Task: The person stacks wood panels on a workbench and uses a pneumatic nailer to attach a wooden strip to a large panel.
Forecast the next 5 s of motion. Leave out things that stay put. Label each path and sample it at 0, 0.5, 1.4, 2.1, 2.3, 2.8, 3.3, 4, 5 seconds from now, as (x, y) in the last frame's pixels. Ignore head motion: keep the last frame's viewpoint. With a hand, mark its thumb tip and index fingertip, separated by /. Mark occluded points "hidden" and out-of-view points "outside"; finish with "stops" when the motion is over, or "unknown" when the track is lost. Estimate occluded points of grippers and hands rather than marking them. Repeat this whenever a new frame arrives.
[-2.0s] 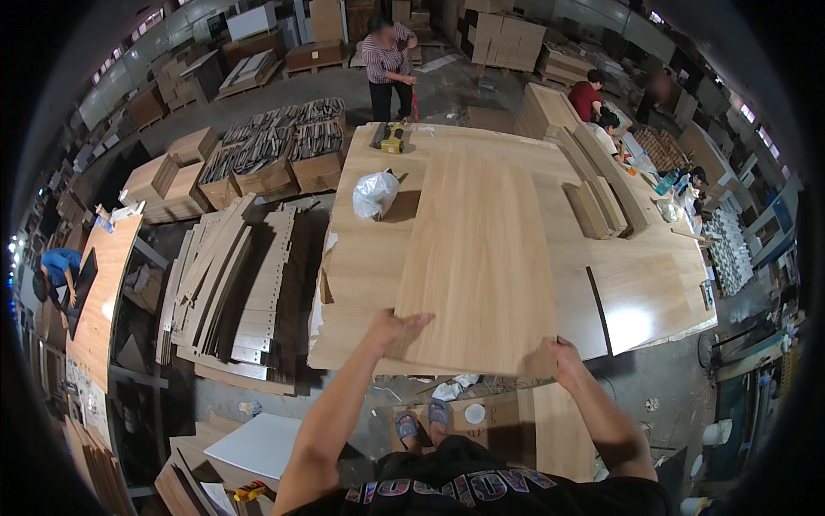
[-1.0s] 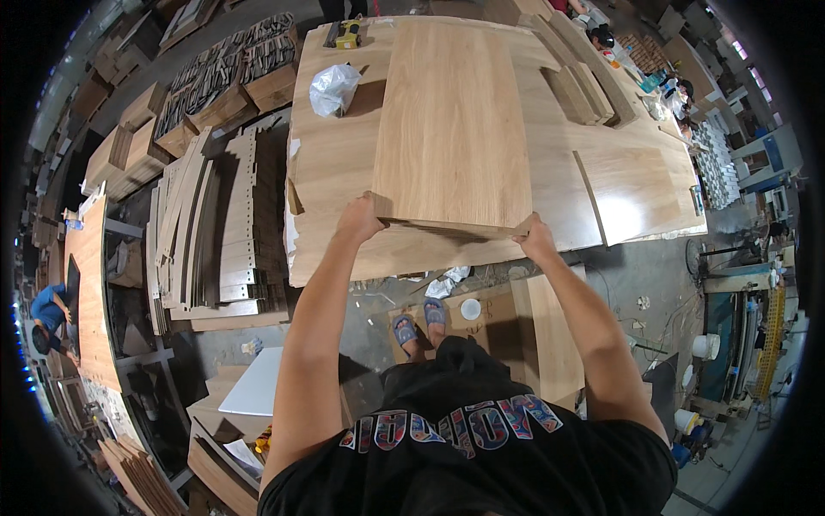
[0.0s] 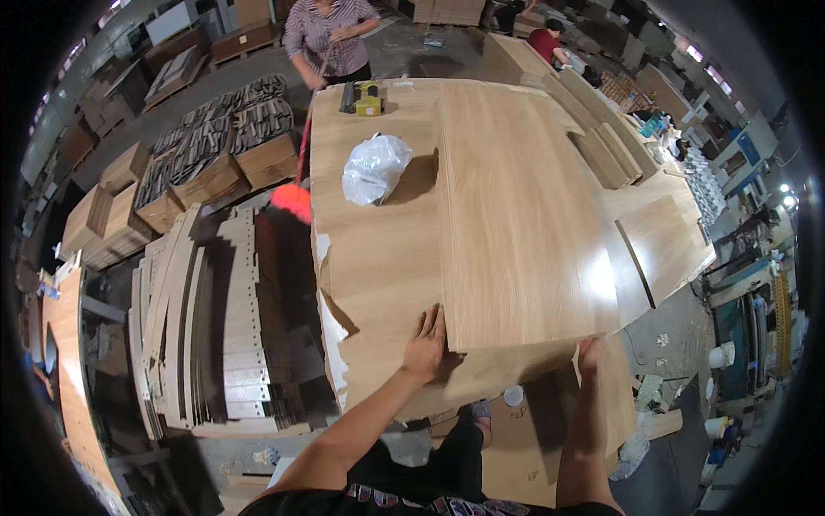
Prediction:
stack of large light wood panels: (518, 213) (519, 195) (535, 154) (545, 136) (538, 135) (528, 147) (518, 124) (514, 96) (482, 94)
left hand: (460, 356)/(438, 308) (415, 343)/(416, 294) (437, 268)/(440, 222) (440, 245)/(428, 211) (444, 242)/(424, 204) (443, 237)/(415, 205) (446, 243)/(434, 210) stops
right hand: (600, 326)/(590, 317) (552, 366)/(560, 359) (546, 317)/(558, 307) (530, 291)/(571, 287) (533, 297)/(575, 290) (518, 284)/(562, 284) (498, 248)/(545, 259) (483, 215)/(508, 211) (513, 188)/(512, 184)

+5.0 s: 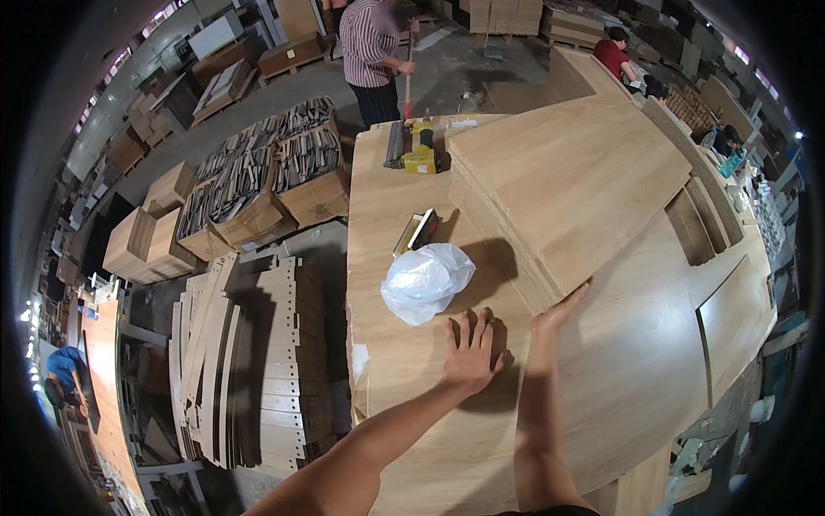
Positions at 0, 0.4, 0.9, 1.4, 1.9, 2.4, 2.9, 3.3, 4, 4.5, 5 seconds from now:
stack of large light wood panels: (567, 181) (562, 171) (560, 158) (574, 149) (565, 147) (587, 136) (566, 132) stops
left hand: (502, 355)/(489, 321) (503, 355)/(488, 320) (502, 357)/(488, 319) (494, 357)/(483, 317) (493, 363)/(485, 321) (500, 357)/(488, 318) (485, 374)/(480, 355) outside outside (256, 448)/(256, 439) (247, 336)/(254, 339)
right hand: (589, 288)/(587, 273) (571, 268)/(572, 265) (548, 243)/(559, 249) (521, 220)/(537, 230) (532, 219)/(548, 231) (528, 199)/(539, 211) (478, 435)/(504, 411) (480, 431)/(498, 412) (484, 439)/(497, 421) (474, 451)/(499, 432) (473, 465)/(494, 443)

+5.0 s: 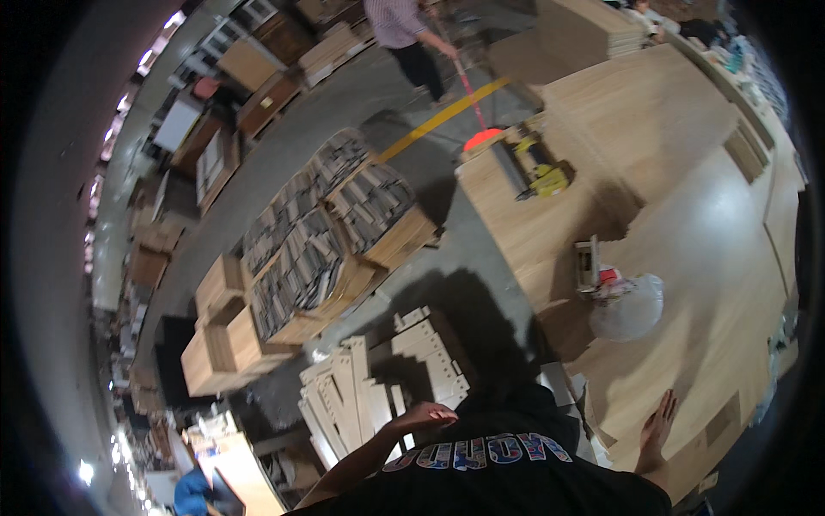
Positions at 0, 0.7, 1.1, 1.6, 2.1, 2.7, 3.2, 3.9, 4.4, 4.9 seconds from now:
stack of large light wood panels: (638, 119) (638, 119) (638, 119) (638, 119) (638, 119) (638, 119) (638, 119) (653, 165) stops
left hand: (447, 414)/(449, 411) (436, 288)/(441, 289) (372, 205)/(373, 205) (364, 134)/(365, 138) (404, 119)/(404, 125) (481, 40)/(478, 43) (607, 37)/(608, 53) unknown
right hand: (659, 417)/(670, 393) (644, 240)/(640, 227) (457, 166)/(461, 156) (475, 140)/(478, 144) (499, 78)/(503, 81) (537, 130)/(540, 136) (551, 178)/(556, 187) (550, 173)/(556, 179) (562, 161)/(568, 171) (558, 161)/(570, 171)

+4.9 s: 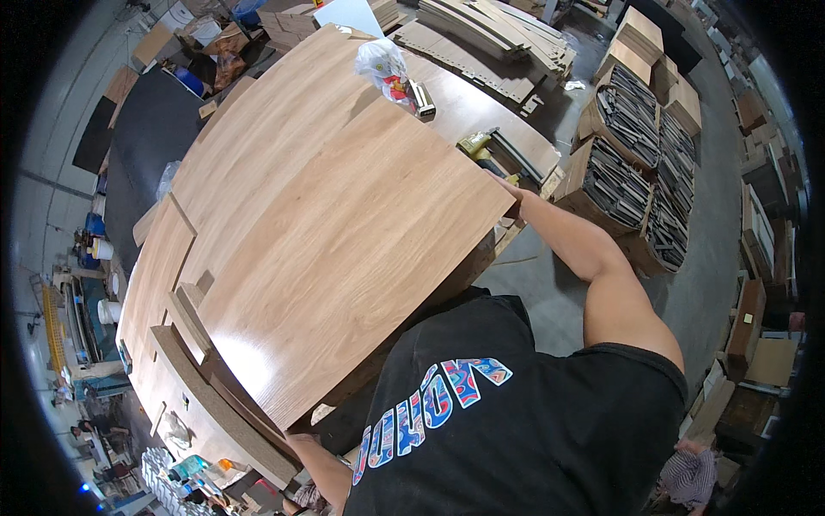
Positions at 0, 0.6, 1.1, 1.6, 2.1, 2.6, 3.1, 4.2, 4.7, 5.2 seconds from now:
stack of large light wood panels: (351, 255) (355, 253) (334, 269) (351, 276) stops
long narrow wooden strip: hidden hidden (247, 413) (247, 413) (213, 383) (181, 381) (316, 221) (280, 206) (274, 223) (283, 202)
right hand: (475, 170)/(458, 180) (478, 175)/(464, 192) (461, 150)/(460, 136) (468, 159)/(466, 138) (472, 186)/(473, 157) (464, 200)/(469, 173) (445, 123)/(445, 117) (394, 107)/(398, 108) (394, 104)/(402, 100) (386, 108)/(393, 108)

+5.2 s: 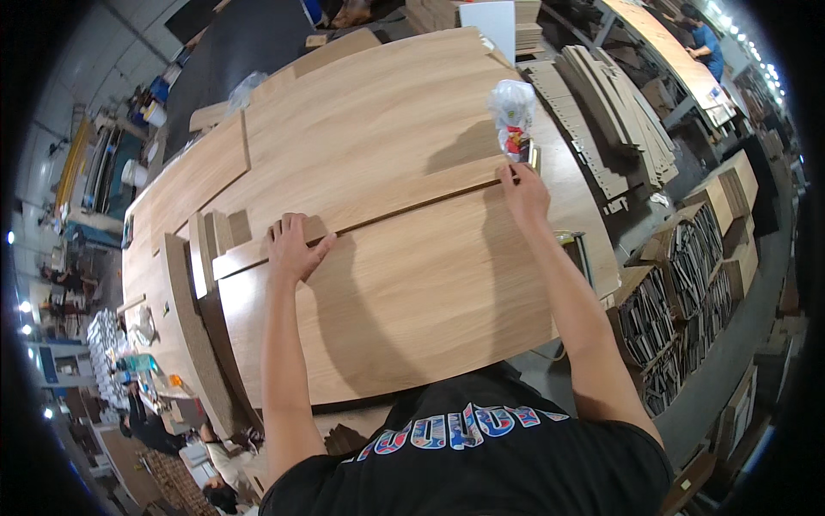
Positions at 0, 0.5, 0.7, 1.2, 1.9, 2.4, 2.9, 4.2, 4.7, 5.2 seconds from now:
long narrow wooden strip: (363, 209) (365, 211) (372, 212) (371, 212) (363, 214) (361, 213) (354, 217) (390, 203) (381, 206) (368, 213)
yellow pneumatic nailer: (571, 255) (571, 255) (571, 255) (571, 255) (571, 255) (571, 255) (571, 255) hidden (563, 259) (593, 198)
left hand: (334, 235)/(306, 216) (486, 187)/(460, 164) (488, 194)/(464, 170) (488, 196)/(464, 171) (484, 191)/(460, 169) (469, 192)/(458, 168) (466, 185)/(461, 170) (480, 191)/(457, 167) (480, 192)/(457, 170) (483, 193)/(459, 173)
right hand: (504, 167)/(509, 168) (504, 168)/(509, 167) (506, 176)/(512, 174) (505, 178)/(511, 174) (503, 176)/(508, 166) (499, 186)/(491, 164) (507, 184)/(496, 163) (505, 191)/(507, 179) (551, 283)/(576, 249) (592, 209)/(598, 215)

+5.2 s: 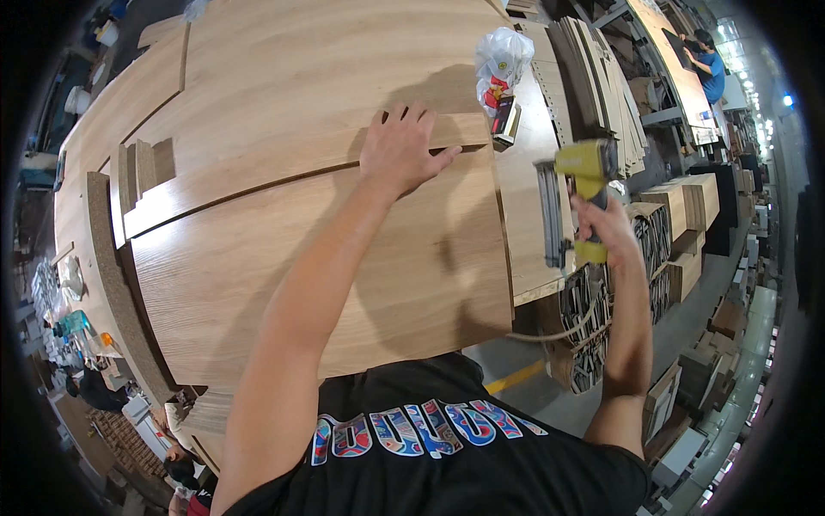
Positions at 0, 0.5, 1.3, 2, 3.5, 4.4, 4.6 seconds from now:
long narrow wooden strip: (307, 157) (303, 158) (297, 159) (307, 160) (271, 164) (265, 170) (257, 173)
yellow pneumatic nailer: (583, 191) (530, 133) (513, 126) (485, 131) (378, 145) (346, 144) (297, 154)
left hand: (454, 150)/(429, 121) (456, 152)/(433, 124) (454, 152)/(435, 125) (444, 150)/(435, 128) (291, 180)/(282, 146) stops
right hand: (574, 199)/(578, 206) (529, 159)/(527, 155) (522, 158)/(532, 157) (490, 165)/(496, 152) (414, 178)/(422, 174) (395, 178)/(409, 175) (357, 188)/(371, 183)

